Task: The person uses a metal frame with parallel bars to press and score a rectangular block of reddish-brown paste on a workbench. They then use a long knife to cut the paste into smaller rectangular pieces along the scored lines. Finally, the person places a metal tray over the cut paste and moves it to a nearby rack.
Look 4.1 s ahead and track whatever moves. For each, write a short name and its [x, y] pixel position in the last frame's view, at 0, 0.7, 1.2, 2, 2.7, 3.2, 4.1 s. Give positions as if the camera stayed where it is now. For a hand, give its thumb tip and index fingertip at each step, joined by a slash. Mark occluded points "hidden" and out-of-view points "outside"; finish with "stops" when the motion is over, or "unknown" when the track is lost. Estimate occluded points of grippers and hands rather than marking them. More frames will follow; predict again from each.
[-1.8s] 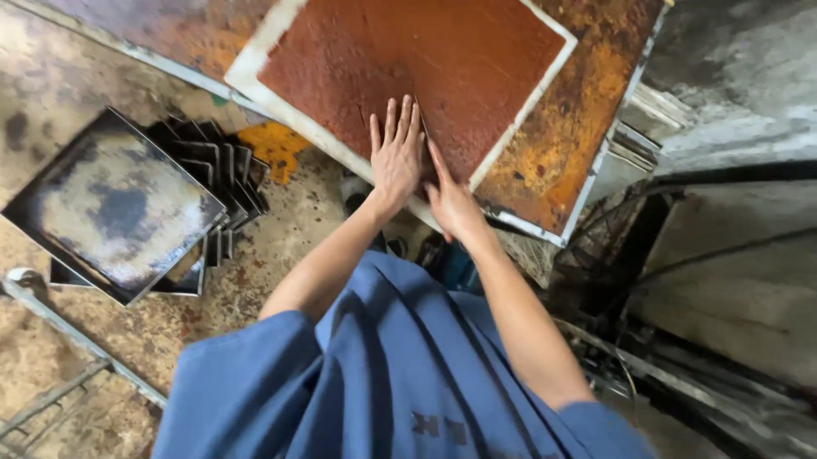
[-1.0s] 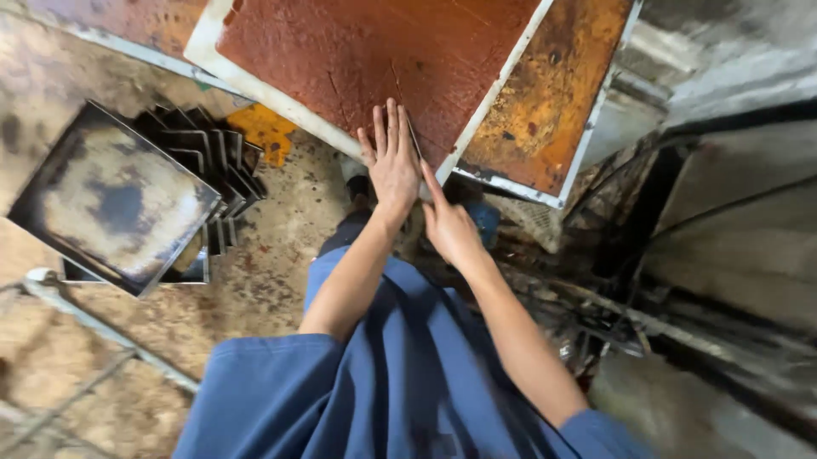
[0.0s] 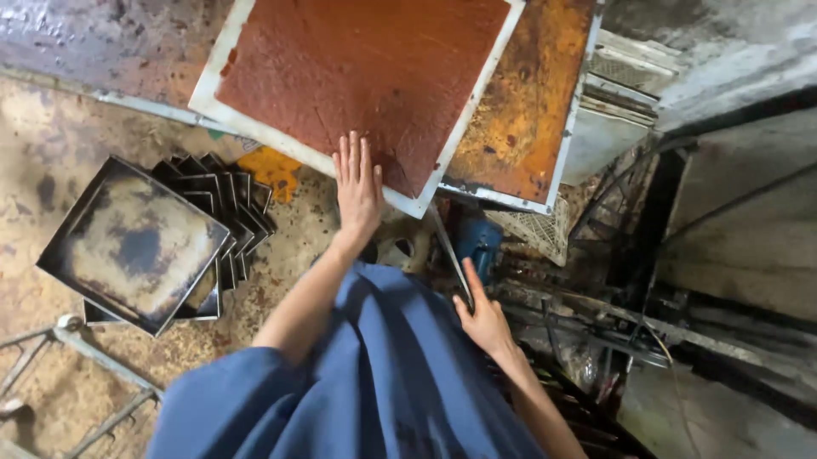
long knife with black handle: [453, 259] [440, 135] outside outside outside outside outside
left hand: [382, 166]/[367, 138] [342, 92]/[329, 52] outside outside outside outside [370, 21]/outside
right hand: [453, 293]/[461, 249] [439, 189]/[439, 173] [375, 36]/[380, 41] outside outside outside [371, 36]/outside

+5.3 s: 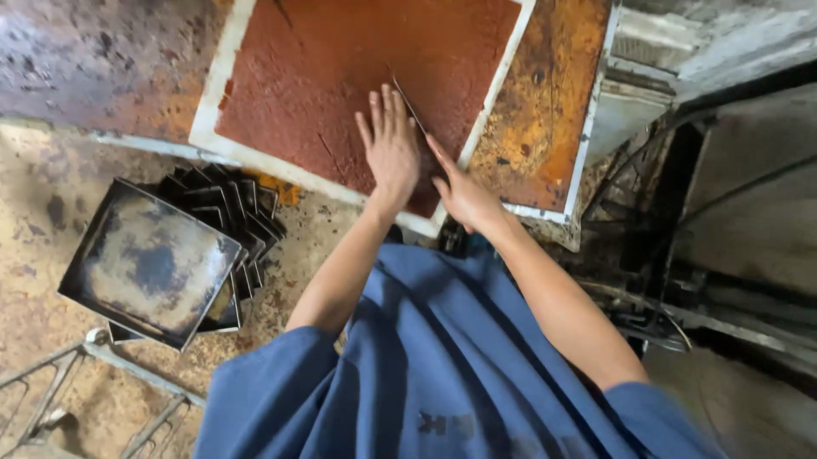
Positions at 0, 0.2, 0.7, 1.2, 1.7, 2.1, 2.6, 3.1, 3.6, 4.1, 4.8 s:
long knife with black handle: [417, 124] [426, 140] [440, 161] [458, 208] [475, 124] [493, 169] outside outside outside outside outside
left hand: [413, 125]/[401, 94] [416, 133]/[403, 103] [425, 149]/[412, 120] [426, 147]/[413, 118] [388, 98]/[380, 77] outside outside outside outside outside outside
right hand: [429, 182]/[421, 133] [441, 195]/[433, 150] [451, 220]/[444, 179] [473, 273]/[468, 236] [449, 194]/[454, 183] [483, 219]/[488, 215] [531, 16]/[547, 11] [440, 18]/[448, 17] outside outside [394, 28]/outside

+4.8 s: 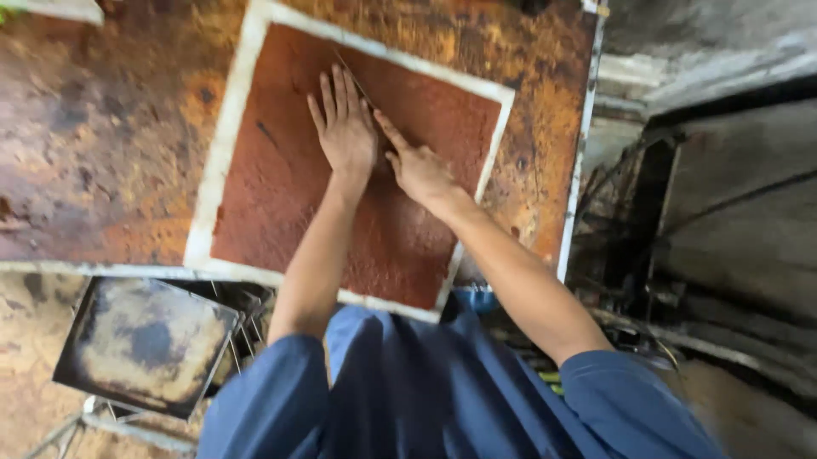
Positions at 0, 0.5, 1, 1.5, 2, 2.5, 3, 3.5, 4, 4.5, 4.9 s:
long knife with black handle: [365, 98] [395, 135] [439, 216] [461, 243] [481, 276] [442, 177] [404, 90] [426, 104] [443, 146] [480, 203] [491, 238]
left hand: [360, 95]/[341, 63] [397, 150]/[380, 121] [423, 192]/[409, 165] [436, 210]/[424, 185] [432, 212]/[410, 192] [410, 154]/[390, 130] [397, 91]/[379, 58] [409, 103]/[393, 71] [431, 147]/[416, 118] [451, 177]/[439, 147] [453, 178]/[441, 150]
right hand: [387, 151]/[382, 105] [414, 202]/[406, 158] [454, 263]/[444, 220] [478, 298]/[472, 261] [496, 326]/[501, 285] [441, 229]/[449, 181] [420, 149]/[421, 103] [442, 164]/[437, 116] [461, 206]/[453, 160] [484, 244]/[481, 202] [500, 292]/[498, 256]

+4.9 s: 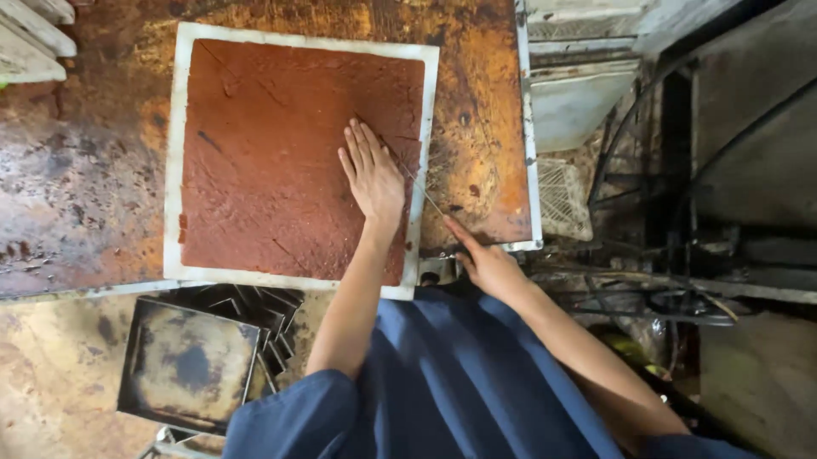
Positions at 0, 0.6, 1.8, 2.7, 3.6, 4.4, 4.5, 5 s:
long knife with black handle: [431, 201] [390, 126] [353, 89] [408, 139] [429, 99] [403, 88] [422, 108] [475, 204]
left hand: [385, 152]/[364, 127] [370, 151]/[353, 132] [362, 89]/[341, 65] [386, 117]/[366, 91] [387, 95]/[376, 66] [405, 94]/[389, 64] [409, 95]/[392, 65] [417, 100]/[397, 75]
right hand: [454, 256]/[443, 219] [390, 192]/[406, 160] [364, 129]/[348, 88] [440, 205]/[429, 166] [431, 156]/[433, 129] [415, 136]/[409, 94] [433, 152]/[428, 116] [479, 248]/[487, 219]

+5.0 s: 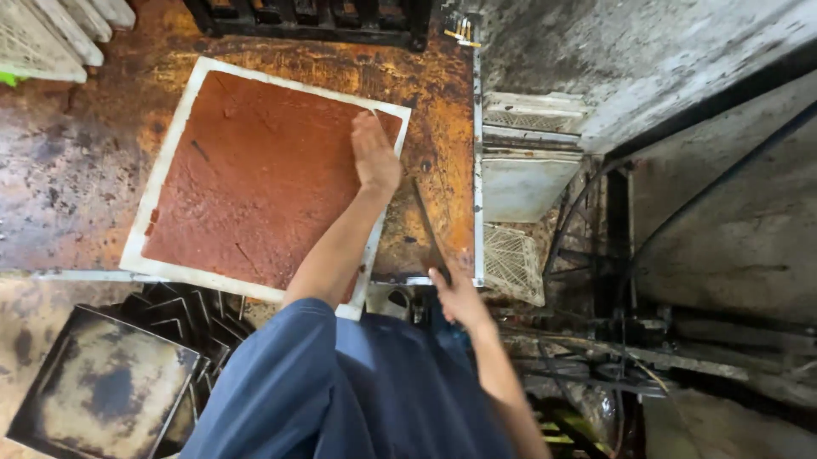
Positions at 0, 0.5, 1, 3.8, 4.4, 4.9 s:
long knife with black handle: [429, 236] [449, 253] [444, 211] hidden hidden [433, 209]
left hand: [392, 148]/[378, 126] [406, 151]/[400, 119] [411, 145]/[406, 122] outside outside outside
right hand: [428, 274]/[439, 252] [450, 307]/[456, 290] [440, 276]/[457, 238] [174, 448]/[179, 445] outside [219, 324]/[237, 330]

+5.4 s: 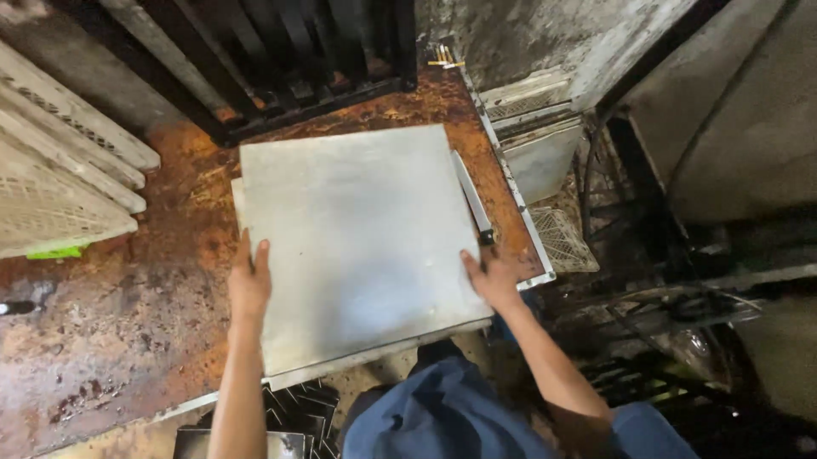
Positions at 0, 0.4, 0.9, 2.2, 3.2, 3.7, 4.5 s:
white square cutting board: [370, 356] [370, 356] [307, 272] [341, 263] [362, 261] [359, 308] [275, 64]
silver square metal tray: [361, 242] [347, 241] [345, 255] hidden hidden [316, 172] [316, 172]
left hand: [263, 241]/[247, 231] [272, 282]/[247, 270] [256, 363]/[260, 370] [212, 319]/[206, 289] [283, 336]/[273, 346] [263, 385]/[253, 406] [260, 202]/[259, 189]
right hand: [461, 251]/[475, 249] [442, 264]/[457, 246] [457, 306]/[476, 307] [478, 250]/[489, 232] [477, 302]/[489, 314] [486, 355]/[499, 387] [469, 287]/[473, 288]

